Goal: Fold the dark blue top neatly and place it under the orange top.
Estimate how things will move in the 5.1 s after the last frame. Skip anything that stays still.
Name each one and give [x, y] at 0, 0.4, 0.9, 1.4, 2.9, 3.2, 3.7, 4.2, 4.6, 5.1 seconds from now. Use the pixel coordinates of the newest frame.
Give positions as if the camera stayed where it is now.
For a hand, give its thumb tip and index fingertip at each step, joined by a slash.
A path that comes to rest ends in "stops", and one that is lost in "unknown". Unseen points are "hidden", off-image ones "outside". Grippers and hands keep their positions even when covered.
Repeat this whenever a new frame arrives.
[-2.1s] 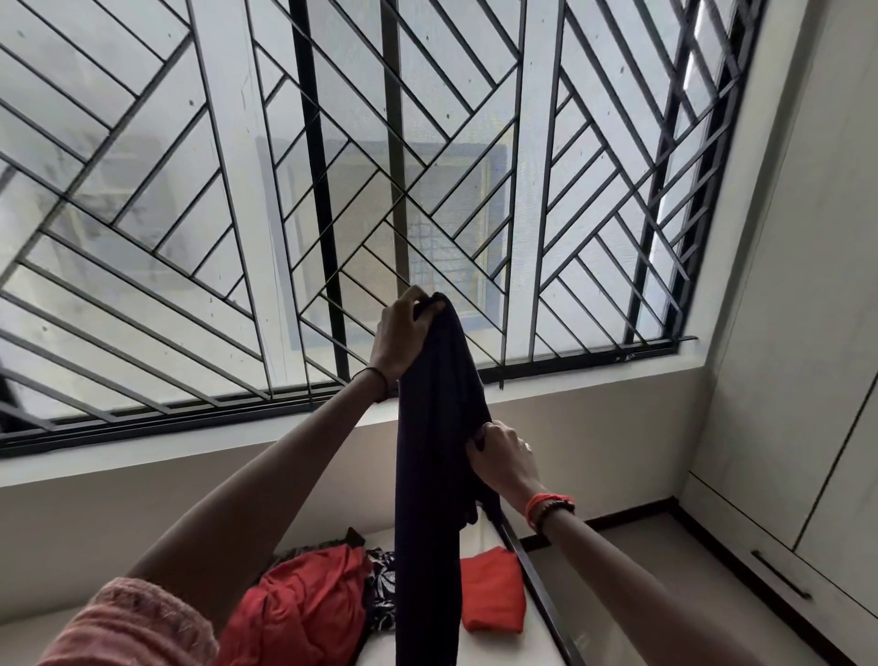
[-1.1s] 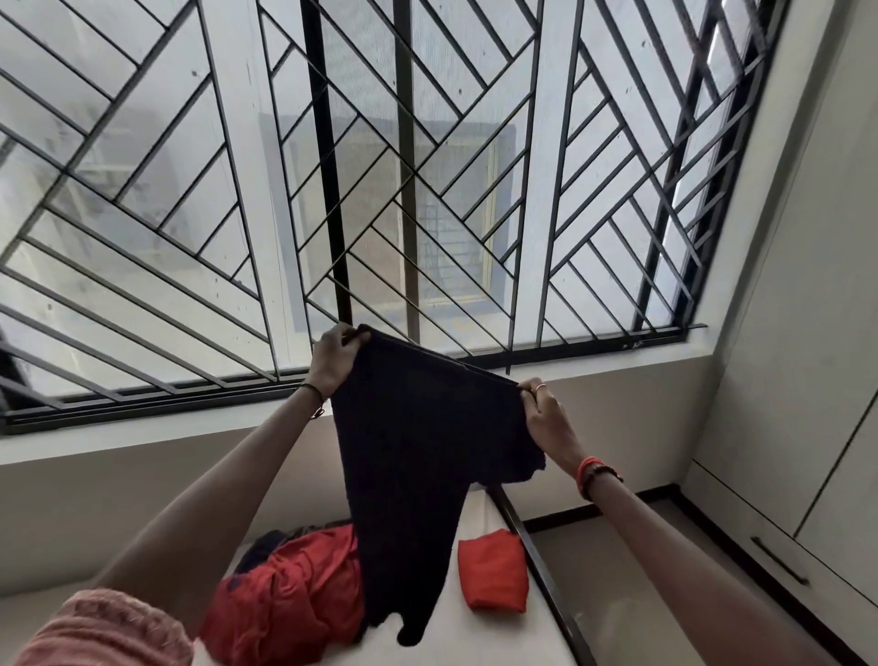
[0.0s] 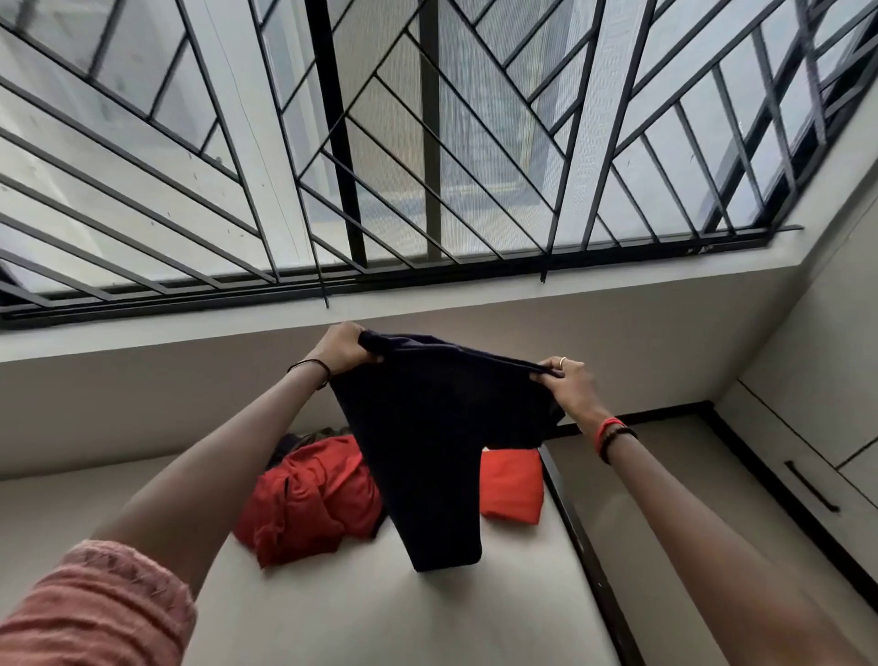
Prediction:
dark blue top: [432, 426] [451, 363] [434, 472] [400, 650] [397, 611] [394, 614] [409, 588] [426, 568] [426, 575] [421, 618]
left hand: [378, 361]/[372, 357] [380, 312]/[382, 320] [349, 495]/[362, 485] outside [350, 657]/[347, 663] [364, 622]/[362, 660] [357, 545]/[374, 558] [390, 642]/[396, 610] [392, 664]/[406, 616] outside
right hand: [533, 378]/[533, 374] [551, 330]/[542, 326] [513, 476]/[502, 471] outside outside outside [419, 553]/[414, 558] [426, 613]/[433, 582] [425, 665]/[425, 630] outside

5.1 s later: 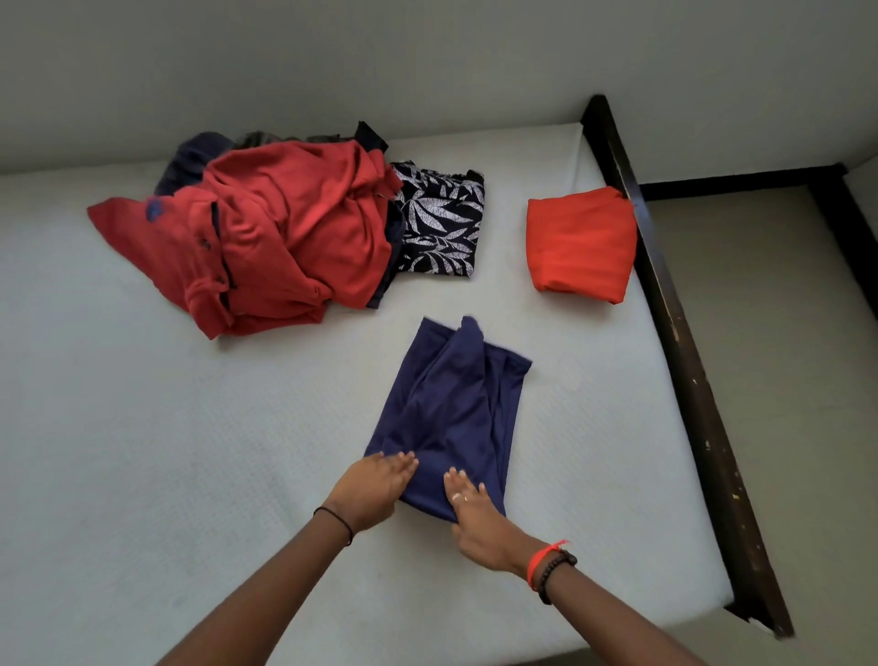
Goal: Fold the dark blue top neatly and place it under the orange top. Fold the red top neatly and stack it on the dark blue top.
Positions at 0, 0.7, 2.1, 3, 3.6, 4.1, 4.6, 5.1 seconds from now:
dark blue top: [450, 412] [449, 445] [509, 437] [627, 379] [630, 362] stops
left hand: [378, 521]/[406, 486] [409, 389]/[422, 381] [490, 423]/[503, 409] [609, 395]/[564, 371] [605, 417]/[589, 426] [485, 356]/[486, 366] [232, 293]/[251, 301] [186, 292]/[174, 270]
right hand: [457, 525]/[445, 476] [507, 424]/[500, 416] [513, 416]/[497, 415] [644, 396]/[653, 393] [701, 416]/[704, 401] [601, 359]/[596, 342] [402, 278]/[405, 278] [231, 228]/[256, 200]

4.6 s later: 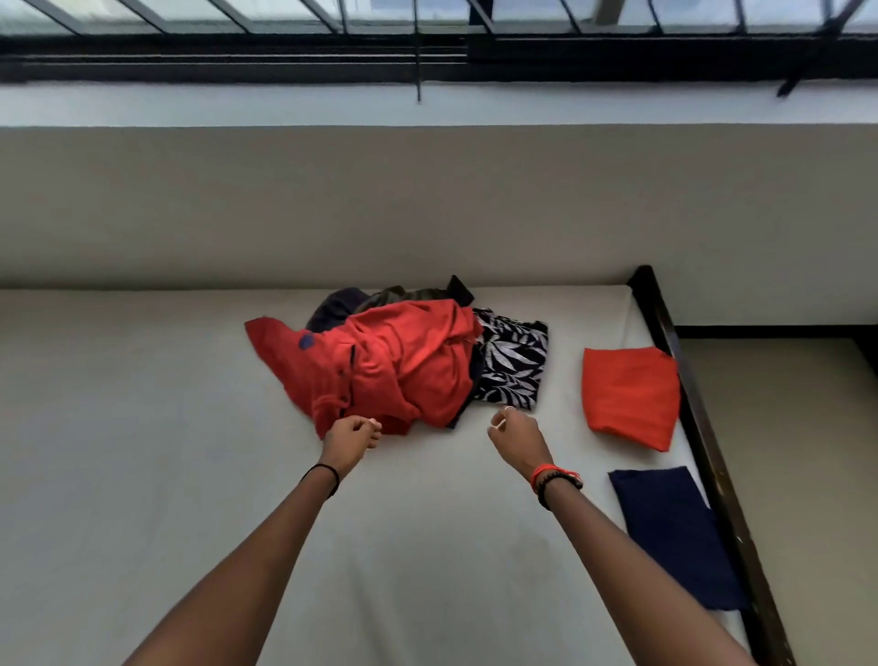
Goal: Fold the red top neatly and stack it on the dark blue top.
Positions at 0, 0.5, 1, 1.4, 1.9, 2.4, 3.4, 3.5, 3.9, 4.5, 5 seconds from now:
red polo top: [381, 364] [366, 367] [368, 371] [355, 374] [362, 397] [433, 362] [726, 328] [745, 344] [710, 338] [610, 262] [618, 263]
left hand: [363, 423]/[374, 429] [317, 407]/[309, 387] [309, 405]/[311, 404] [304, 386]/[338, 408] [295, 358]/[293, 363] [446, 247]/[444, 250] unknown
right hand: [487, 426]/[488, 424] [362, 367]/[379, 345] [365, 362]/[366, 359] [332, 372]/[333, 370] [373, 426]/[384, 415] [462, 114]/[497, 177] unknown

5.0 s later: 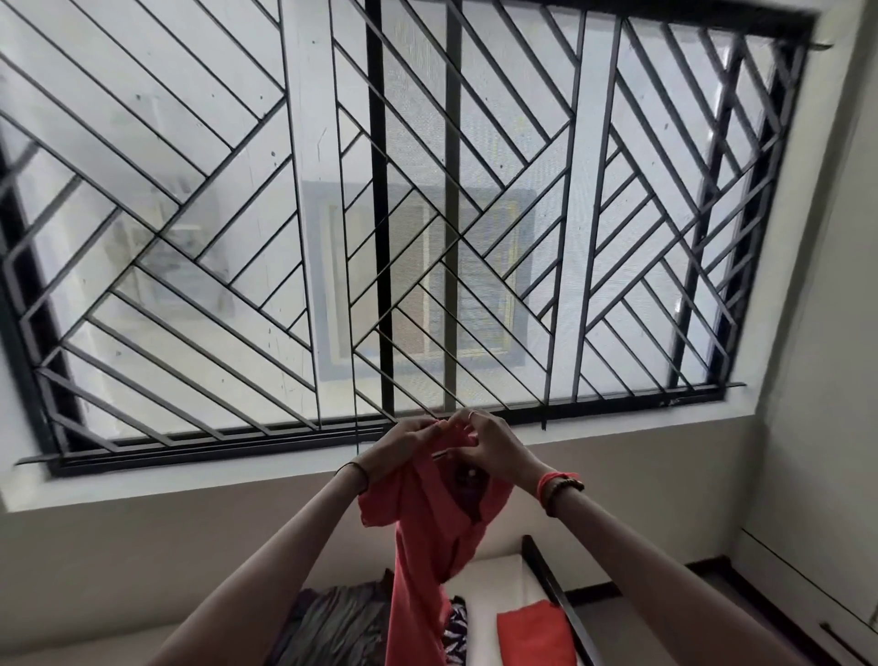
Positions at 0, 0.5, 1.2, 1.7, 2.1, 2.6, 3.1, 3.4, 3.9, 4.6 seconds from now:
red polo top: [432, 522] [422, 536] [486, 525] [450, 504] [442, 499] [425, 478] [418, 482] [423, 484] [425, 478] [446, 512]
left hand: [442, 425]/[447, 435] [408, 442]/[402, 465] [447, 480]/[426, 484] [442, 429]/[424, 423] [467, 401]/[459, 383] [426, 370]/[427, 364] [425, 374]/[426, 368] [398, 367]/[400, 367] [378, 363]/[376, 372] [435, 414]/[435, 403]
right hand: [449, 454]/[451, 430] [492, 423]/[486, 416] [485, 388]/[487, 383] [518, 359]/[519, 355] [457, 347]/[459, 338] [489, 426]/[476, 414] [465, 427]/[453, 428] [453, 424]/[460, 427] [501, 444]/[492, 453] [442, 424]/[441, 402]

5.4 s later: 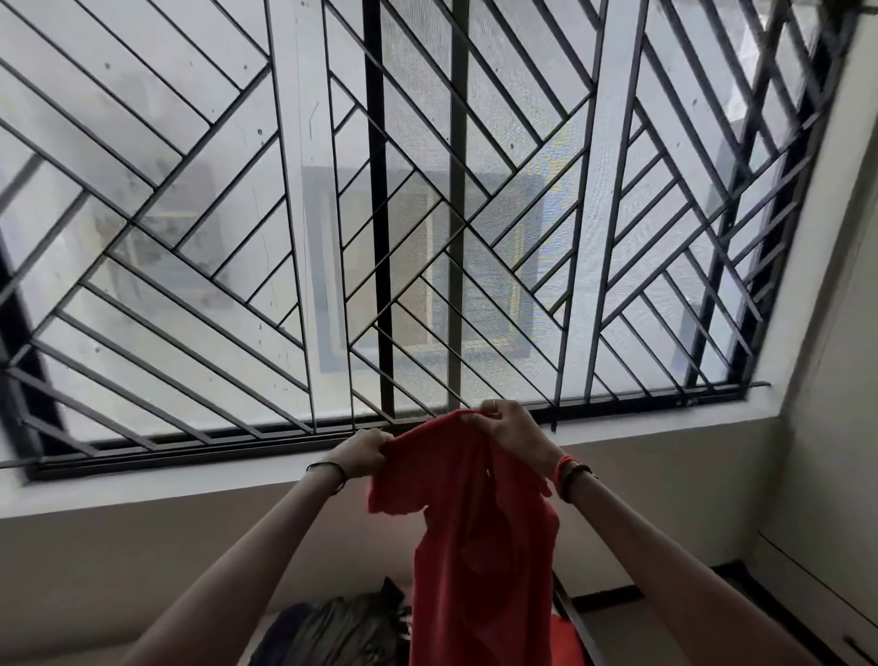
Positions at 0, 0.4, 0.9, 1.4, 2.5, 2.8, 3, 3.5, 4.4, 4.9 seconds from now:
red polo top: [476, 529] [492, 520] [452, 558] [453, 539] [476, 550] [486, 550] [491, 543] [475, 548] [461, 542] [447, 554]
left hand: [379, 466]/[385, 470] [384, 436]/[388, 447] [437, 404]/[440, 422] [442, 406]/[449, 418] [446, 426]/[457, 431] [446, 429]/[459, 432] [444, 434]/[455, 437] [445, 424]/[456, 434] [426, 401]/[440, 406] [425, 405]/[437, 400]
right hand: [462, 416]/[473, 427] [498, 396]/[507, 408] [493, 419]/[484, 417] [465, 435]/[453, 405] [441, 427]/[453, 425] [443, 458]/[451, 445] [445, 420]/[451, 418] [468, 415]/[447, 416] [444, 408]/[445, 406] [435, 415]/[442, 405]

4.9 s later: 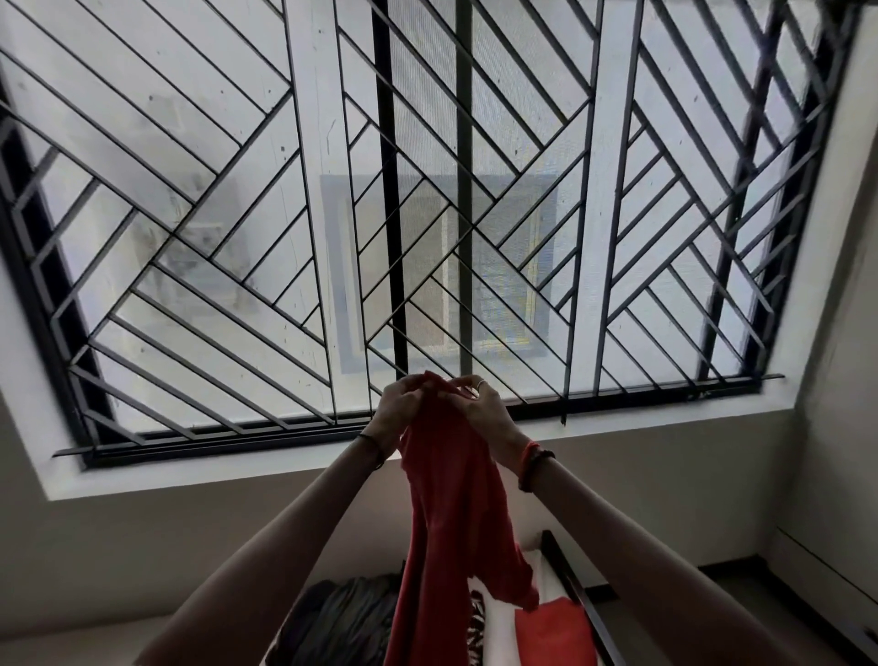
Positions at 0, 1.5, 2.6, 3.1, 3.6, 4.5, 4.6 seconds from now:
red polo top: [450, 515] [399, 492] [406, 479] [422, 497] [427, 548] [430, 653] outside
left hand: [430, 387]/[441, 383] [365, 338]/[380, 331] [293, 384]/[307, 382] [279, 429]/[286, 430] [293, 466]/[299, 460] [276, 649]/[290, 635] outside
right hand: [439, 395]/[446, 387] [442, 520]/[443, 507] [466, 420]/[465, 427] [442, 446]/[447, 444] [488, 469]/[482, 461] [503, 651]/[496, 646] outside

